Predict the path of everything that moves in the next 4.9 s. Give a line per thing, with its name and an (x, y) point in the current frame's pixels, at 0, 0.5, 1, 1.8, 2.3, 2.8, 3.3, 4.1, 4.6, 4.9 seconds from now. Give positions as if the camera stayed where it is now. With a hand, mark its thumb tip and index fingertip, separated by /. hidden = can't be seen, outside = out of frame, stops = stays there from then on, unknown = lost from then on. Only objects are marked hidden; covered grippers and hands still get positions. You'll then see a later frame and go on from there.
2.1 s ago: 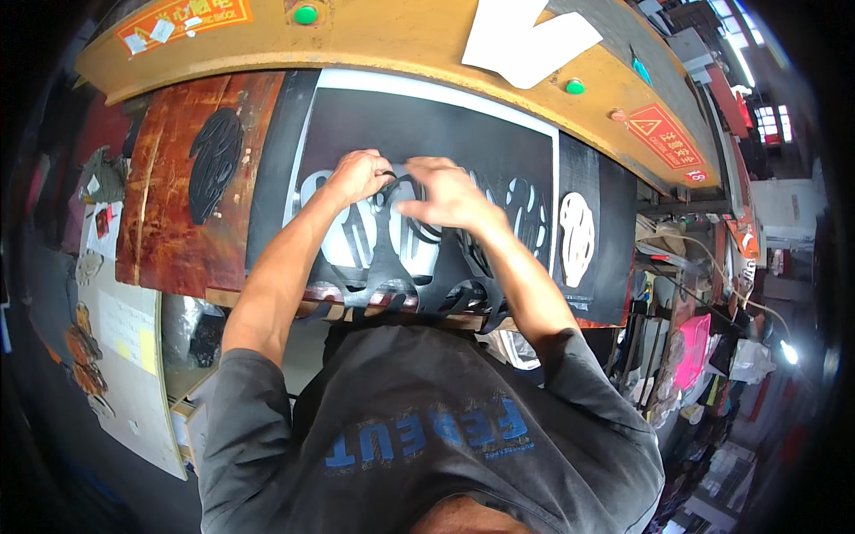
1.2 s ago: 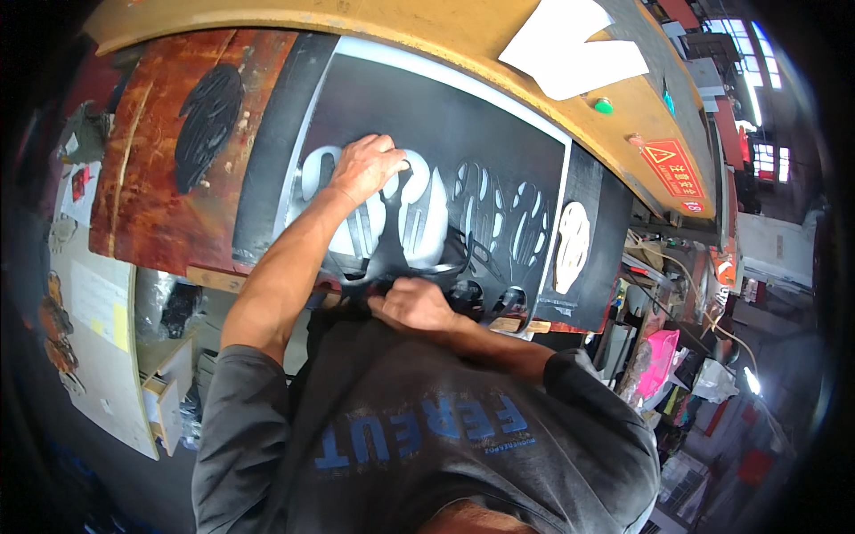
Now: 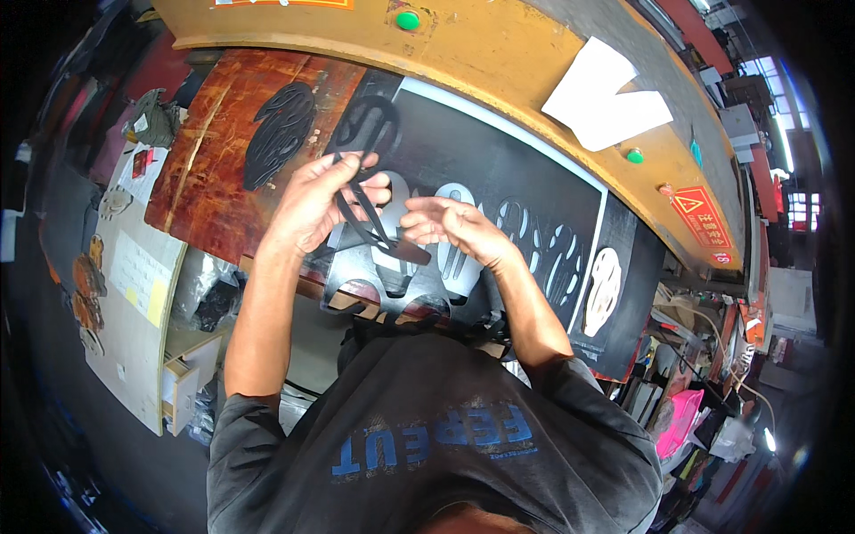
black cut-out shoe piece: (367, 180) (351, 180) (322, 177) (279, 137) hidden hidden hidden hidden hidden hidden
large black sheet with cut-outs: (470, 211) (470, 211) (470, 211) (470, 211) (470, 211) (470, 211) (476, 224) (490, 219) stops
left hand: (352, 150)/(370, 159) (312, 144)/(323, 164) (314, 178)/(329, 182) (267, 186)/(255, 180) (487, 311)/(486, 317) (481, 303)/(496, 314) (512, 300)/(490, 302) (525, 256)/(523, 259) (539, 260)/(523, 260) (533, 241)/(526, 255)
right hand: (452, 212)/(410, 208) (385, 223)/(375, 200) (374, 233)/(369, 217) (501, 273)/(496, 265) (508, 318)/(509, 277) (505, 311)/(506, 276) (522, 255)/(529, 263) (536, 266)/(538, 251) (535, 254)/(537, 237) (533, 248)/(536, 241)

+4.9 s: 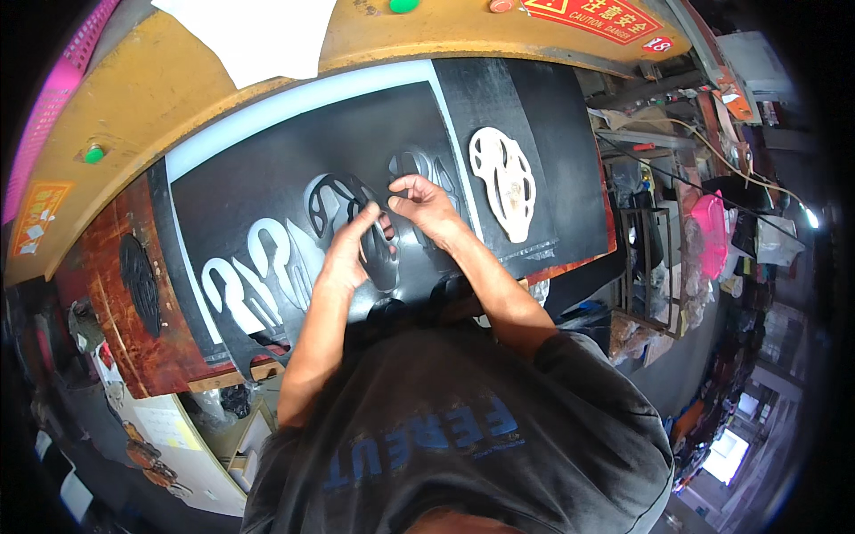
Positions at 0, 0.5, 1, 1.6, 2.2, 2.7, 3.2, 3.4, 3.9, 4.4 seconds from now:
black cut-out shoe piece: (357, 224) (352, 226) (350, 246) (351, 232) (343, 236) (348, 231) (343, 230) (344, 231) (347, 231) (354, 237)
large black sheet with cut-outs: (321, 207) (321, 207) (328, 201) (324, 215) (315, 211) (304, 229) stops
left hand: (371, 201)/(381, 214) (378, 202)/(378, 207) (342, 230)/(349, 244) (366, 221)/(386, 226) (359, 231)/(373, 240) (359, 226)/(365, 229) (354, 220)/(362, 225) (352, 220)/(358, 226) (353, 222)/(359, 222) (337, 237)/(347, 232)
right hand: (386, 200)/(387, 188) (382, 189)/(380, 183) (384, 185)/(380, 180) (398, 225)/(400, 234) (396, 222)/(411, 231) (357, 185)/(361, 185) (375, 269)/(382, 264) (369, 240)/(368, 222) (386, 287)/(385, 277) (373, 205)/(370, 211)

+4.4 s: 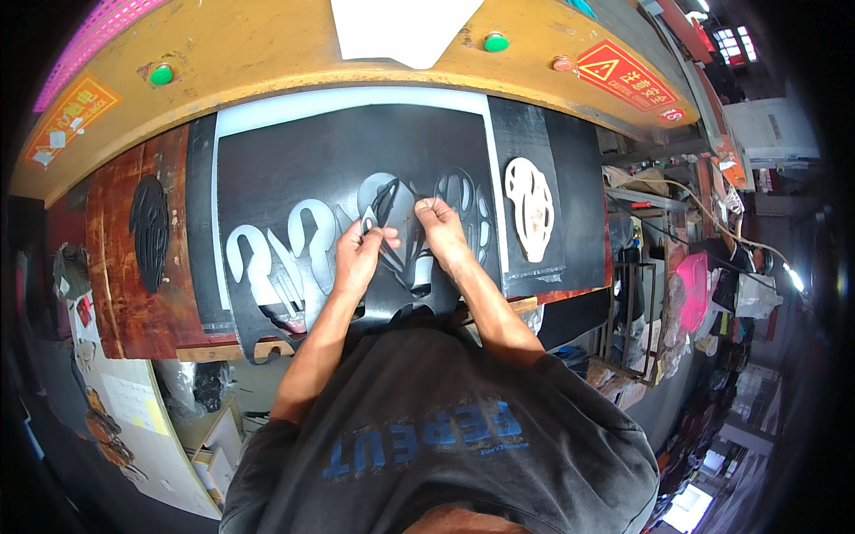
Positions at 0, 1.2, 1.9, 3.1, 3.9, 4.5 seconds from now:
black cut-out shoe piece: (397, 230) (444, 207) (380, 213) (387, 210) stops
left hand: (377, 228)/(387, 226) (400, 239)/(417, 239) (394, 260)/(398, 252) (384, 241)/(394, 238) (392, 222)/(398, 228) (396, 219)/(405, 227)
right hand: (415, 206)/(410, 212) (484, 190)/(470, 185) (410, 250)/(399, 234) (406, 252)/(406, 237) (400, 245)/(403, 232) (413, 224)/(412, 227)

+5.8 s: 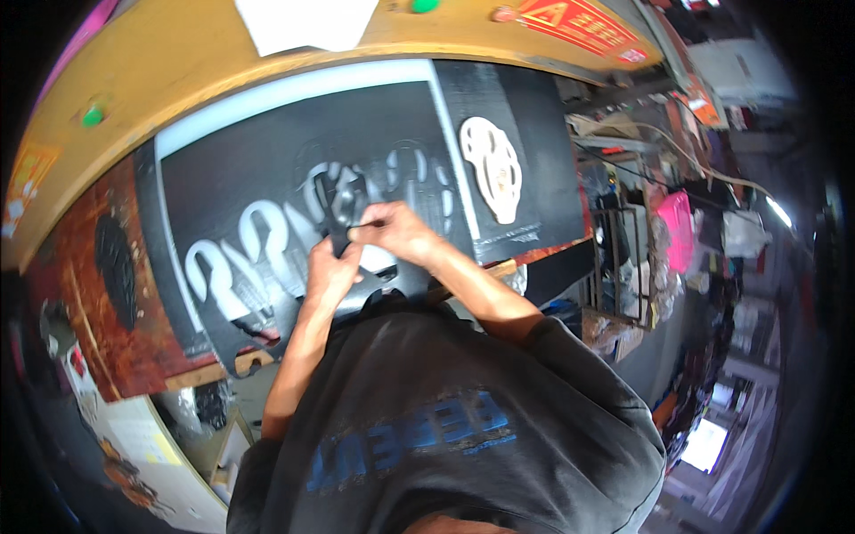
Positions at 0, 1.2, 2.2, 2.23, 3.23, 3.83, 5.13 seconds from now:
black cut-out shoe piece: (339, 204) (315, 205) (306, 208) (306, 207) (308, 204) (307, 204) (280, 215)
white metal cutting die: (490, 167) (498, 162) (555, 162) (555, 162) (544, 165) (535, 166) (501, 154)
left hand: (359, 240)/(359, 246) (318, 240)/(316, 249) (298, 244)/(303, 260) (298, 243)/(303, 259) (301, 241)/(306, 256) (300, 243)/(305, 259) (261, 241)/(267, 261)
right hand: (352, 236)/(359, 235) (477, 173)/(488, 147) (570, 166)/(532, 144) (569, 167)/(531, 144) (565, 171)/(525, 147) (560, 169)/(523, 148) (622, 112)/(619, 111)

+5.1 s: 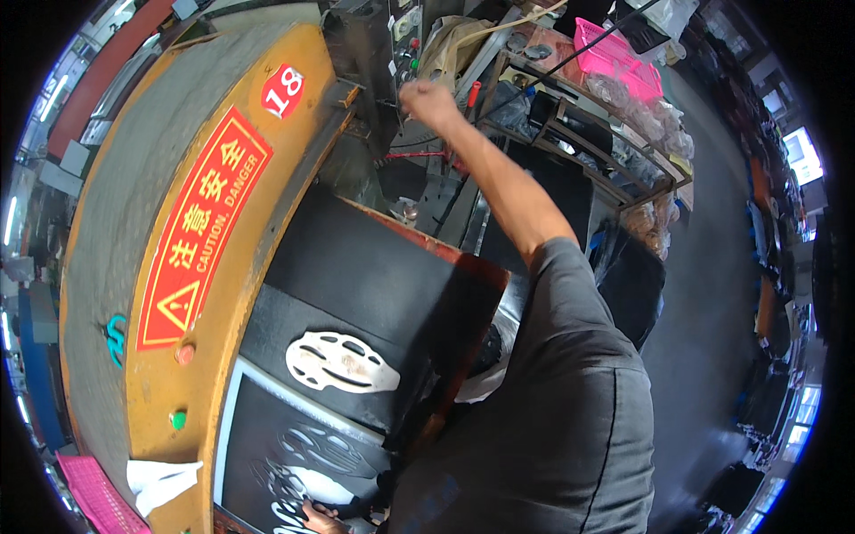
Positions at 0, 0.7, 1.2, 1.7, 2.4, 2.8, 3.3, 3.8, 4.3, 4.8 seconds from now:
black cut-out shoe piece: (327, 451) (327, 451) (327, 451) (327, 451) (327, 451) (327, 451) (327, 451) (327, 451) (237, 383) (280, 468)
large black sheet with cut-outs: (287, 474) (287, 474) (287, 474) (287, 474) (287, 474) (287, 474) (287, 474) (287, 474) (289, 477) (284, 498)
left hand: (300, 498)/(312, 505) (305, 502)/(316, 507) (305, 501)/(317, 506) (304, 502)/(316, 506) (306, 492)/(314, 496) (321, 499)/(324, 500) (349, 471)/(358, 467) (362, 468)/(365, 466) (338, 459)/(351, 458) (290, 459)/(321, 446)
right hand: (399, 96)/(399, 95) (402, 35)/(406, 21) (402, 34)/(406, 20) (398, 32)/(404, 18) (394, 166)/(394, 155) (349, 437)/(333, 431) (382, 442)/(345, 437) (364, 445)/(351, 441) (205, 337)/(216, 336) (270, 443)/(277, 442)

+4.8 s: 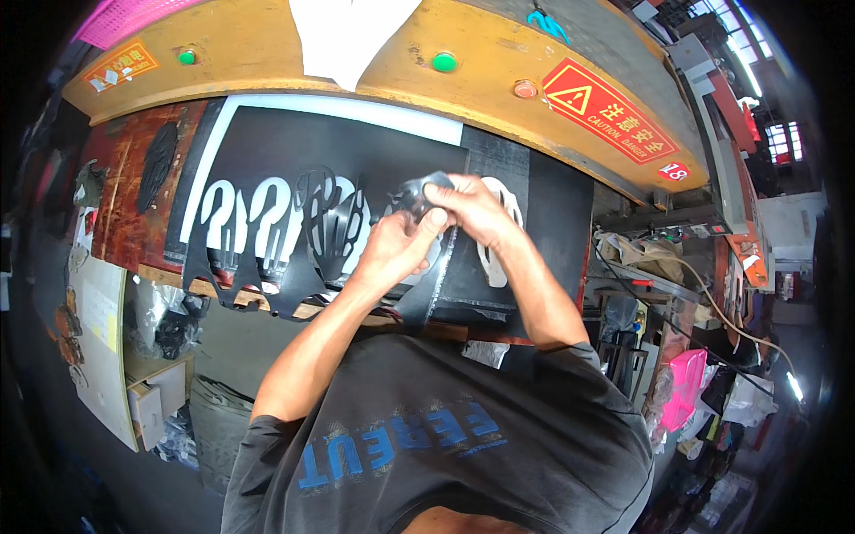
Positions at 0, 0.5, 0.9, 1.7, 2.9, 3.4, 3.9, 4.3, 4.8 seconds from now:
black cut-out shoe piece: (422, 200) (467, 141) (446, 135) (347, 352) (120, 133) (162, 157) hidden hidden hidden
stack of black cut pieces: (156, 166) (156, 166) (156, 166) (156, 166) (156, 166) (167, 160) (161, 167) (131, 202) (118, 204)
large black sheet with cut-outs: (323, 203) (320, 203) (323, 211) (334, 216) (312, 207) stops
left hand: (433, 212)/(423, 240) (389, 247)/(390, 263) (405, 274)/(379, 283) (399, 210)/(396, 228) (111, 149)/(143, 136) (169, 185)/(158, 184) (165, 182)/(164, 189) (132, 220)/(129, 215) (168, 214)/(170, 204)
right hand: (432, 184)/(422, 190) (505, 119)/(495, 129) (473, 96)/(470, 106) (391, 424)/(392, 420) (130, 130)/(135, 122) (177, 178)/(184, 153) (177, 194)/(186, 185) (152, 246)/(153, 232) (298, 262)/(301, 252)

